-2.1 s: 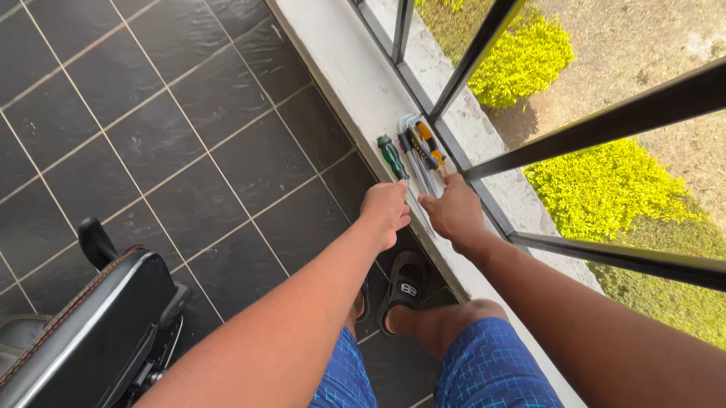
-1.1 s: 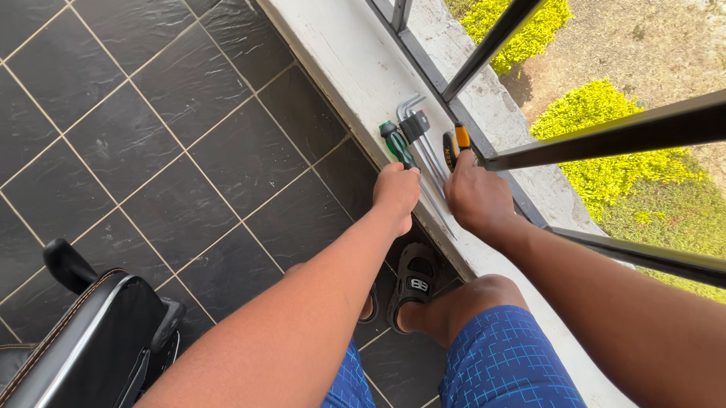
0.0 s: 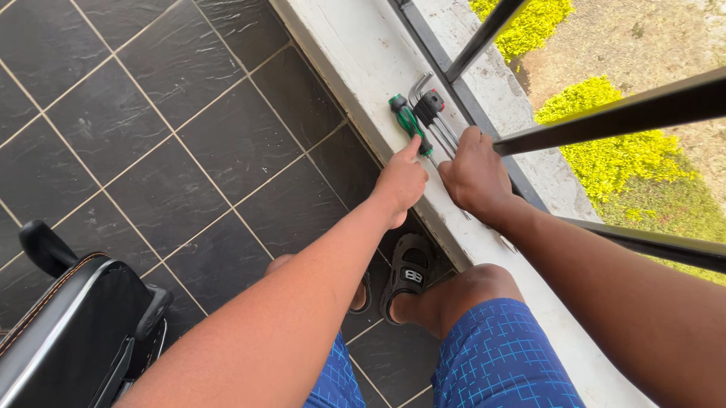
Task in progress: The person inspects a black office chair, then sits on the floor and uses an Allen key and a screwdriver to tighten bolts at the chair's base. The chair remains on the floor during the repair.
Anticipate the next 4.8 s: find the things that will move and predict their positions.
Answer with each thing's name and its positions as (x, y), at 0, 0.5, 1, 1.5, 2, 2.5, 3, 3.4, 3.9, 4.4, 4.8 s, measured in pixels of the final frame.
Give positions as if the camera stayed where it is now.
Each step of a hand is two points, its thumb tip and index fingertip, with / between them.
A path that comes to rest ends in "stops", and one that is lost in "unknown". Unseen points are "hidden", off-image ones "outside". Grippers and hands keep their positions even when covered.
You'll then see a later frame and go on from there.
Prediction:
hex key set in red and black holder: (434, 119) (426, 138) (312, 207) outside outside outside outside outside outside outside outside
left hand: (422, 177)/(417, 141) (422, 164)/(414, 139) (324, 180)/(357, 162) outside outside outside outside outside outside outside outside
right hand: (448, 163)/(468, 146) (431, 175)/(442, 173) (342, 225)/(342, 190) outside outside outside outside outside outside outside outside

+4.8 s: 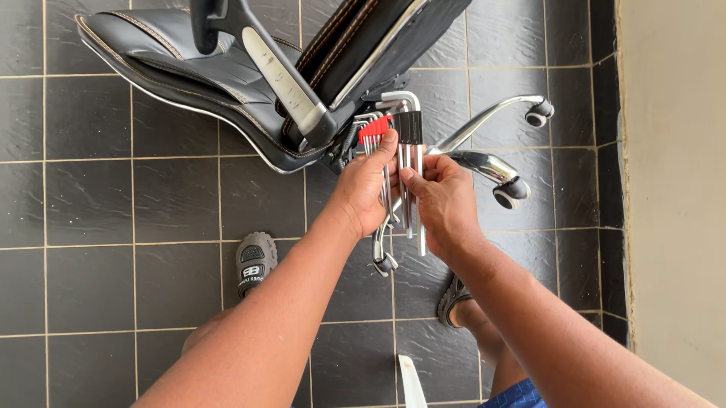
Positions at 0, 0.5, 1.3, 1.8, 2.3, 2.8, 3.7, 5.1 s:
hex key set in red and black holder: (397, 150) (395, 151) (381, 128) (381, 159) (386, 173) (383, 174) (394, 178) (386, 190)
left hand: (387, 130)/(414, 149) (388, 135)/(408, 153) (373, 120)/(388, 132) (377, 149)/(386, 156) (384, 161)/(385, 164) (380, 165)/(384, 165) (383, 173)/(383, 168) (360, 163)/(371, 159)
right hand: (406, 167)/(406, 163) (405, 170)/(405, 167) (387, 146)/(388, 141) (387, 181)/(390, 171) (391, 190)/(393, 185) (390, 192)/(394, 187) (400, 197)/(406, 187) (377, 231)/(379, 223)

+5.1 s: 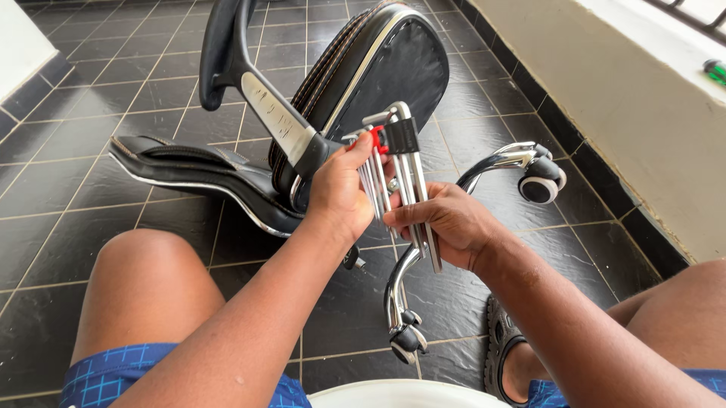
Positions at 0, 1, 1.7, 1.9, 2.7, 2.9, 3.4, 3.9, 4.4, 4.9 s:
hex key set in red and black holder: (395, 162) (378, 171) (381, 185) (380, 180) (381, 180) (377, 177) (370, 179) (384, 180) (392, 190) (413, 183)
single silver hex key: hidden hidden hidden hidden hidden hidden hidden (373, 178) (374, 173) (308, 148)
left hand: (361, 134)/(374, 139) (337, 143)/(330, 156) (350, 154)/(332, 170) (336, 150)/(340, 153) (341, 151)/(347, 157) (332, 143)/(348, 155) (328, 137)/(343, 149) (355, 139)/(361, 141) (374, 145)/(377, 148) (281, 110)/(295, 119)
right hand: (390, 215)/(392, 209) (383, 219)/(387, 215) (391, 229)/(393, 220) (388, 226)/(391, 218) (392, 222)/(395, 215) (386, 219)/(387, 211) (371, 235)/(371, 208) (374, 226)/(378, 204) (384, 214)/(383, 193) (418, 181)/(413, 178)

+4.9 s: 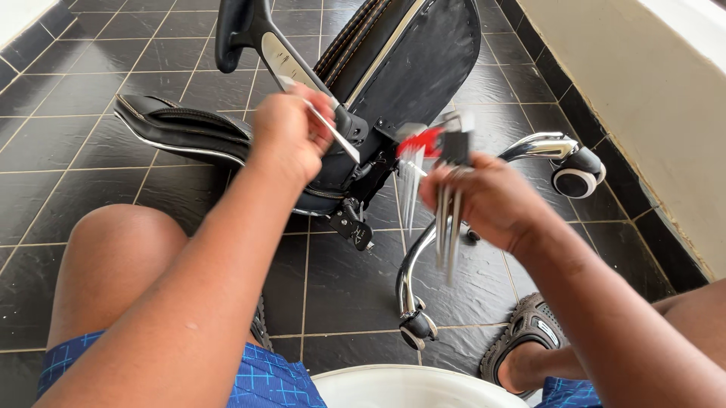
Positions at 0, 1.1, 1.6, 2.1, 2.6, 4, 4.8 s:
hex key set in red and black holder: (437, 170) (451, 146) (465, 152) (473, 151) (470, 151) (471, 159) (476, 154)
single silver hex key: (329, 127) (391, 191) (390, 195) (358, 158) (353, 149) (355, 151) (399, 160)
left hand: (304, 85)/(318, 95) (435, 186)/(429, 178) (424, 161)/(419, 180) (360, 163)/(357, 161) (352, 151)/(348, 155) (351, 154)/(349, 155) (427, 156)/(414, 175)
right hand: (442, 168)/(436, 165) (450, 170)/(450, 134) (463, 162)/(465, 142) (472, 161)/(473, 144) (470, 162)/(471, 146) (468, 169)/(468, 152) (473, 163)/(474, 144)

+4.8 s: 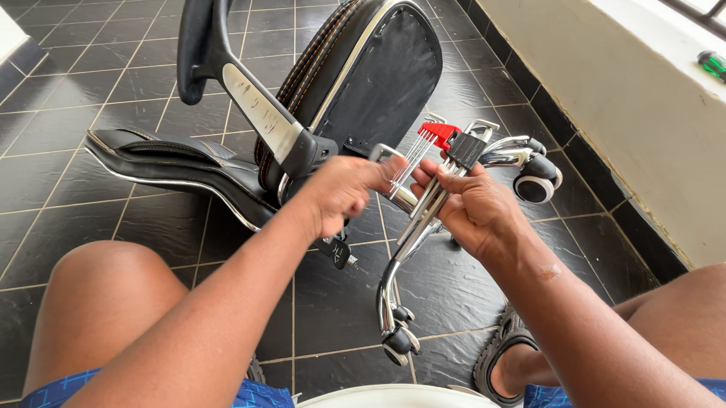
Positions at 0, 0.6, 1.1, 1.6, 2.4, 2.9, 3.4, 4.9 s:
hex key set in red and black holder: (445, 160) (441, 141) (444, 131) (458, 138) (394, 198) (424, 221) (447, 248) (446, 287)
single silver hex key: (369, 172) (378, 215) (385, 200) (362, 216) (360, 229) (374, 248) (411, 258) (433, 283)
left hand: (395, 166)/(386, 186) (420, 223)/(421, 213) (422, 219)/(423, 210) (394, 186)/(402, 196) (394, 202)/(384, 212) (388, 228)/(398, 227) (423, 242)/(428, 238) (440, 286)/(444, 289)
right hand: (442, 170)/(443, 151) (437, 166)/(431, 149) (422, 177)/(412, 186) (444, 183)/(431, 187) (404, 214)/(410, 249) (426, 233)/(416, 252) (449, 250)/(438, 260) (461, 291)/(460, 294)

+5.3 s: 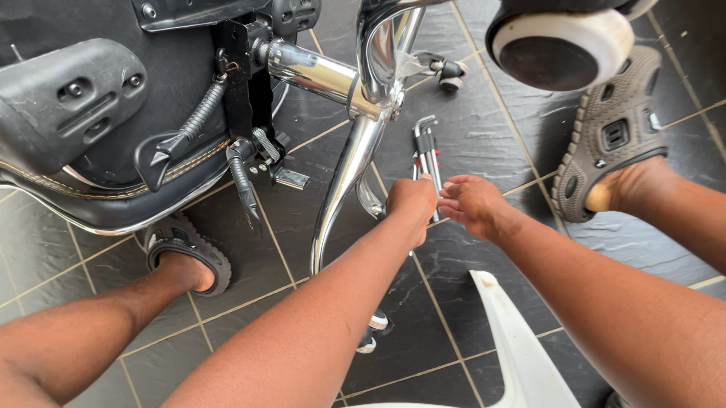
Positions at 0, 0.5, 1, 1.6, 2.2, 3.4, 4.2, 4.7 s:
single silver hex key: (414, 181) (439, 174) (441, 188) (219, 263) outside (142, 97) (136, 109) (133, 127)
left hand: (425, 178)/(430, 197) (442, 187)/(459, 182) (440, 202)/(451, 189) (213, 284)/(215, 243) (20, 249)/(27, 212) (48, 57)/(63, 20) (29, 69)/(57, 43) (50, 77)/(65, 49)
right hand: (448, 187)/(447, 183) (467, 145)/(435, 170) (474, 171)/(455, 179) (274, 227)/(264, 235) unknown

